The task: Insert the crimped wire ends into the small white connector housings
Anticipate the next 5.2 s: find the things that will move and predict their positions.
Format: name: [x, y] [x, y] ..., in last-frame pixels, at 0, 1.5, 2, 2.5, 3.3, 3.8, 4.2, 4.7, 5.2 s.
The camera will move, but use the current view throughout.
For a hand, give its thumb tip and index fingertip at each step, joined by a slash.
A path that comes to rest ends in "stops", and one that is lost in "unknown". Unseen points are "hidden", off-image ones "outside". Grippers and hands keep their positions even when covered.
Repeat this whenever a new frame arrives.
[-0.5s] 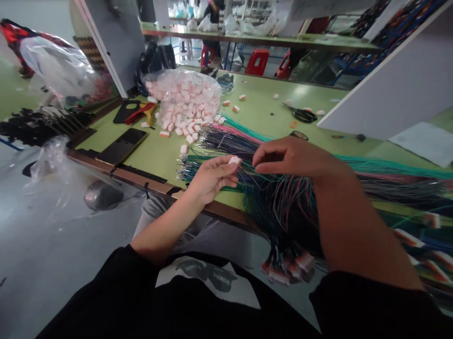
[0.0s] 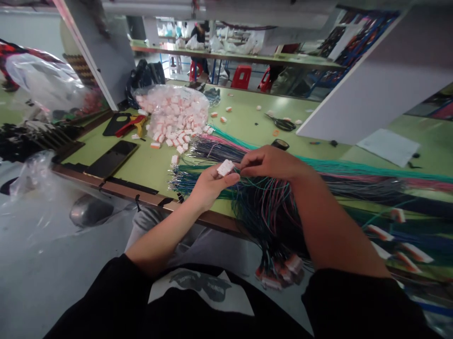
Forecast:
white connector housing with wires: [226, 168] [229, 154] [230, 151] [238, 158] [242, 167] stops
small blue pick tool: hidden hidden hidden hidden [262, 159] [262, 162] [261, 164] [258, 168] [257, 164]
black tape roll: [280, 144] [281, 138] [301, 148] stops
left hand: [244, 175]/[240, 168] [231, 144]/[239, 149] [233, 141]/[239, 145] [246, 163]/[243, 154] [247, 178]/[246, 163] [246, 179]/[246, 163] [247, 179]/[246, 163] [246, 179]/[247, 165] [243, 168]/[244, 169]
right hand: [237, 174]/[242, 174] [276, 146]/[272, 142] unknown

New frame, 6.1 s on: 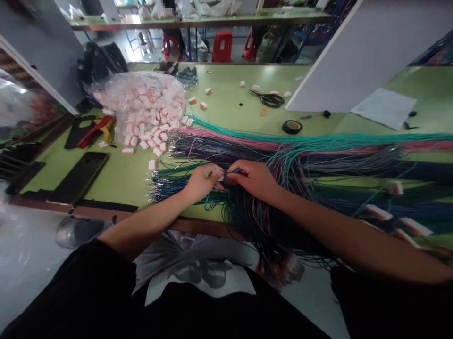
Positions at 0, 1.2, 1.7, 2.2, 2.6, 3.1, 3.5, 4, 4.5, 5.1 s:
small blue pick tool: [235, 171] [234, 180] [229, 180] [248, 170] [236, 182] [234, 186] [234, 186] [234, 188] [231, 185] [238, 183]
left hand: [227, 170]/[223, 176] [235, 178]/[223, 184] [228, 179]/[220, 181] [231, 182]/[222, 185] [230, 183]/[224, 186] [231, 186]/[224, 189] [233, 186]/[224, 188] [236, 189]/[223, 189] [236, 183]/[223, 186] [232, 190]/[222, 190]
right hand: [226, 174]/[227, 176] [227, 180]/[227, 187] [223, 181]/[224, 186] [242, 171]/[241, 176] [232, 183]/[230, 185] [231, 187]/[230, 189] [232, 188]/[232, 189] [232, 189]/[231, 193] [228, 186]/[229, 188] [234, 183]/[234, 189]

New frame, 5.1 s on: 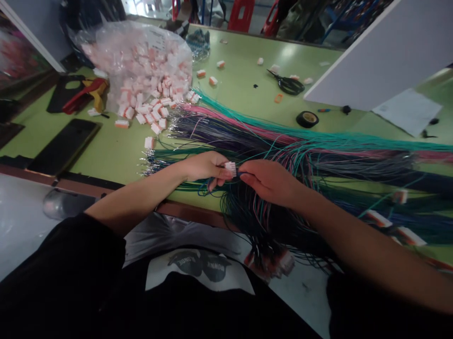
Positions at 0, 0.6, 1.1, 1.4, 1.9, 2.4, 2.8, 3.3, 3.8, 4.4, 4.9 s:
white connector housing with wires: [230, 169] [229, 167] [232, 163] [231, 164] [231, 167] [231, 171] [231, 173] [230, 171] [230, 168] [216, 132] [203, 130]
small blue pick tool: [242, 173] [239, 175] [246, 166] [273, 156] [254, 173] [247, 179] [241, 181] [244, 179] [247, 174] [250, 153] hidden
left hand: [236, 180]/[225, 178] [235, 178]/[226, 177] [239, 171]/[230, 171] [241, 174]/[234, 169] [240, 181]/[237, 174] [238, 184]/[236, 178] [234, 183]/[234, 180] [233, 181]/[229, 180] [233, 179]/[229, 177] [226, 133]/[228, 134] [217, 130]/[208, 129]
right hand: [238, 173]/[236, 179] [234, 174]/[233, 178] [255, 158]/[255, 165] [280, 156]/[275, 155] [247, 172]/[241, 173] [242, 177]/[237, 179] [239, 179]/[236, 185] [237, 179]/[234, 181] [236, 175]/[238, 177] [241, 143]/[253, 155] [217, 150]/[219, 160]

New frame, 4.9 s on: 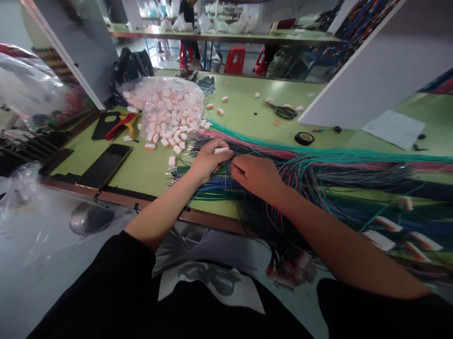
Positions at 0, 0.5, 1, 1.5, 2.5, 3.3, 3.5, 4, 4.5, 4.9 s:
white connector housing with wires: [221, 151] [223, 153] [225, 158] [225, 160] [223, 166] [223, 163] [223, 166] [228, 161] stops
left hand: [231, 150]/[225, 150] [235, 156]/[236, 154] [240, 158]/[245, 161] [238, 157]/[245, 161] [236, 160]/[245, 162] [236, 158]/[243, 162] [236, 159]/[243, 162] [243, 161]/[242, 160] [245, 155]/[235, 156] [244, 149]/[237, 157]
right hand: [232, 166]/[233, 174] [246, 166]/[245, 174] [242, 161]/[240, 169] [244, 162]/[244, 173] [239, 166]/[239, 176] [242, 166]/[238, 174] [241, 167]/[238, 175] [243, 164]/[239, 169] [282, 131]/[277, 134] [287, 112]/[287, 112]

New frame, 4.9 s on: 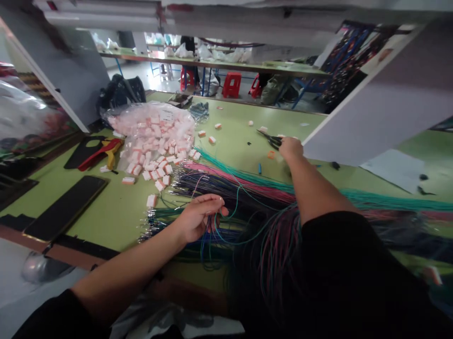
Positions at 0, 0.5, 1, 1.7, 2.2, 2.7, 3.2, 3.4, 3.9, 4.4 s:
white connector housing with wires: [210, 215] [205, 209] stops
black scissors: [273, 140] [272, 144] [271, 148] [241, 203] [245, 204] stops

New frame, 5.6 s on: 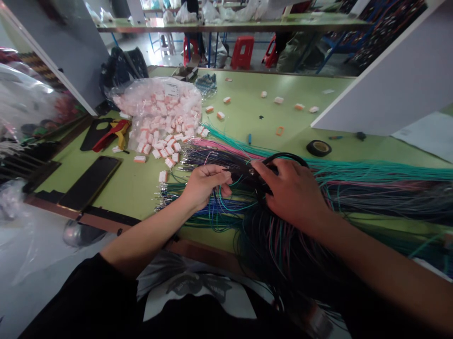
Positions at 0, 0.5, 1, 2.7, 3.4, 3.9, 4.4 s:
white connector housing with wires: [214, 183] [205, 169] [204, 168] [199, 165] [199, 166] [199, 168] [201, 169]
black scissors: [258, 174] [281, 135] [290, 148] stops
left hand: [232, 172]/[228, 175] [217, 158]/[211, 160] [209, 149]/[207, 153] [207, 158]/[211, 159] [208, 159]/[210, 158] [210, 163]/[212, 159] [211, 162]/[212, 159]
right hand: [271, 186]/[251, 162] [274, 137]/[276, 135] [222, 148]/[215, 144] [256, 137]/[255, 130] [272, 108]/[269, 109] [252, 143]/[252, 142] [260, 162]/[258, 164]

